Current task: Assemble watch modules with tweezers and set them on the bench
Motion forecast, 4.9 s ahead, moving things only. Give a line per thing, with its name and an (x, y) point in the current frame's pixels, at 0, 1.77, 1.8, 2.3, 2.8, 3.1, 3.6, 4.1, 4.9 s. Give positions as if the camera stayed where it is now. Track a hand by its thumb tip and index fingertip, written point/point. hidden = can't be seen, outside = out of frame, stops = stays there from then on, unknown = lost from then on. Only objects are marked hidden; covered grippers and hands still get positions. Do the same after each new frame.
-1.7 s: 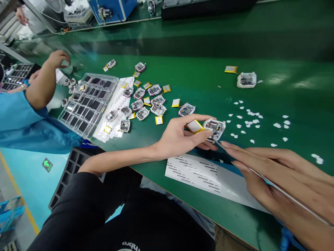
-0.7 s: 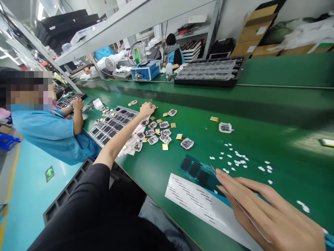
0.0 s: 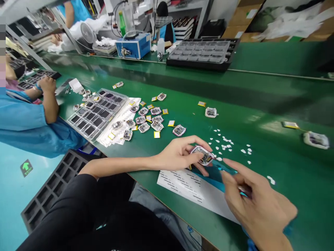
metal tweezers: (235, 183) hidden hidden hidden (210, 191) (204, 187) (219, 167) (245, 175) (224, 174)
pink-rimmed watch module with battery: (202, 155) hidden hidden hidden (189, 153) (189, 154) (193, 160) (202, 161) (199, 165)

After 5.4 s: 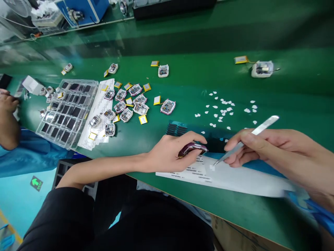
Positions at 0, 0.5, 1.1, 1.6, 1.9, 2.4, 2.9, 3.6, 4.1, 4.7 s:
metal tweezers: (245, 142) (259, 140) (244, 140) (241, 140) (244, 142) (258, 159) (233, 137) (236, 161) (260, 154) (218, 172)
pink-rimmed watch module with battery: (193, 149) (195, 150) (196, 149) (197, 149) (196, 150) (191, 140) (180, 143) (184, 145) (168, 97) (184, 120)
left hand: (200, 151)/(205, 145) (201, 156)/(207, 146) (203, 161)/(210, 146) (203, 161)/(211, 146) (198, 154)/(208, 144) (192, 140)/(198, 136) (179, 143)/(186, 147) (181, 142)/(186, 147) (170, 99)/(172, 97) (187, 120)/(181, 122)
right hand: (234, 133)/(221, 151) (258, 128)/(230, 148) (235, 133)/(213, 147) (237, 134)/(215, 144) (225, 136)/(211, 148) (241, 156)/(216, 142) (219, 137)/(209, 143) (222, 141)/(199, 137) (234, 134)/(244, 126) (215, 162)/(197, 149)

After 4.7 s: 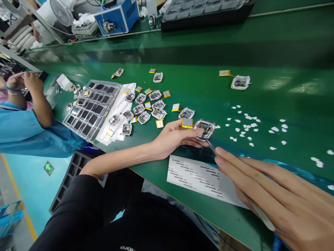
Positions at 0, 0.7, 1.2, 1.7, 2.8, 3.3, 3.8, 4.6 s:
metal tweezers: (240, 187) (222, 182) (225, 183) (218, 184) (237, 187) (237, 188) (238, 190) (240, 193)
pink-rimmed watch module with battery: (205, 130) (200, 132) (202, 132) (200, 132) (159, 79) (152, 78) stops
white watch module with battery: (158, 77) (158, 77) (158, 77) (158, 77) hidden (136, 77) (167, 78) (214, 156)
left hand: (210, 130)/(202, 131) (215, 134)/(195, 134) (218, 134)/(196, 137) (217, 134)/(192, 137) (160, 75)/(162, 74) (143, 82)/(141, 78) (175, 78)/(177, 81) (222, 155)/(226, 157)
right hand: (235, 177)/(219, 160) (225, 178)/(205, 165) (240, 183)/(208, 162) (220, 174)/(198, 165) (228, 175)/(225, 174) (238, 187)/(227, 173) unknown

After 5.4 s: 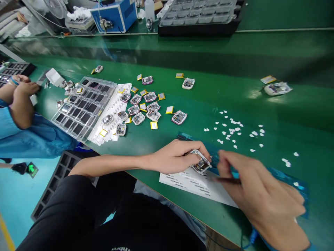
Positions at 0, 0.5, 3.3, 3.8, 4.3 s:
metal tweezers: (229, 181) (218, 177) hidden (266, 158) (262, 158)
white watch module with battery: (200, 162) (201, 161) (198, 159) (200, 155) (200, 156)
left hand: (201, 157)/(205, 162) (199, 155)/(201, 156) (207, 161)/(219, 154) (209, 170)/(221, 151) (208, 169)/(223, 151)
right hand: (230, 157)/(224, 140) (222, 160)/(212, 148) unknown

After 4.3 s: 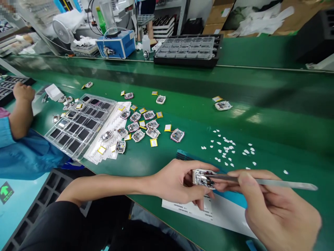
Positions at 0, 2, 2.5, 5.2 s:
metal tweezers: (261, 181) hidden (212, 185) hidden
white watch module with battery: (204, 179) (175, 126) (185, 139) (154, 104)
left hand: (212, 192)/(222, 172) (180, 129)/(190, 137) (191, 142)/(179, 146) (141, 96)/(136, 92)

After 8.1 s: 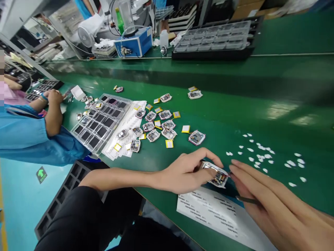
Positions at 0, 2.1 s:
white watch module with battery: (215, 175) (231, 218)
left hand: (221, 172)/(221, 169) (232, 219)/(223, 210)

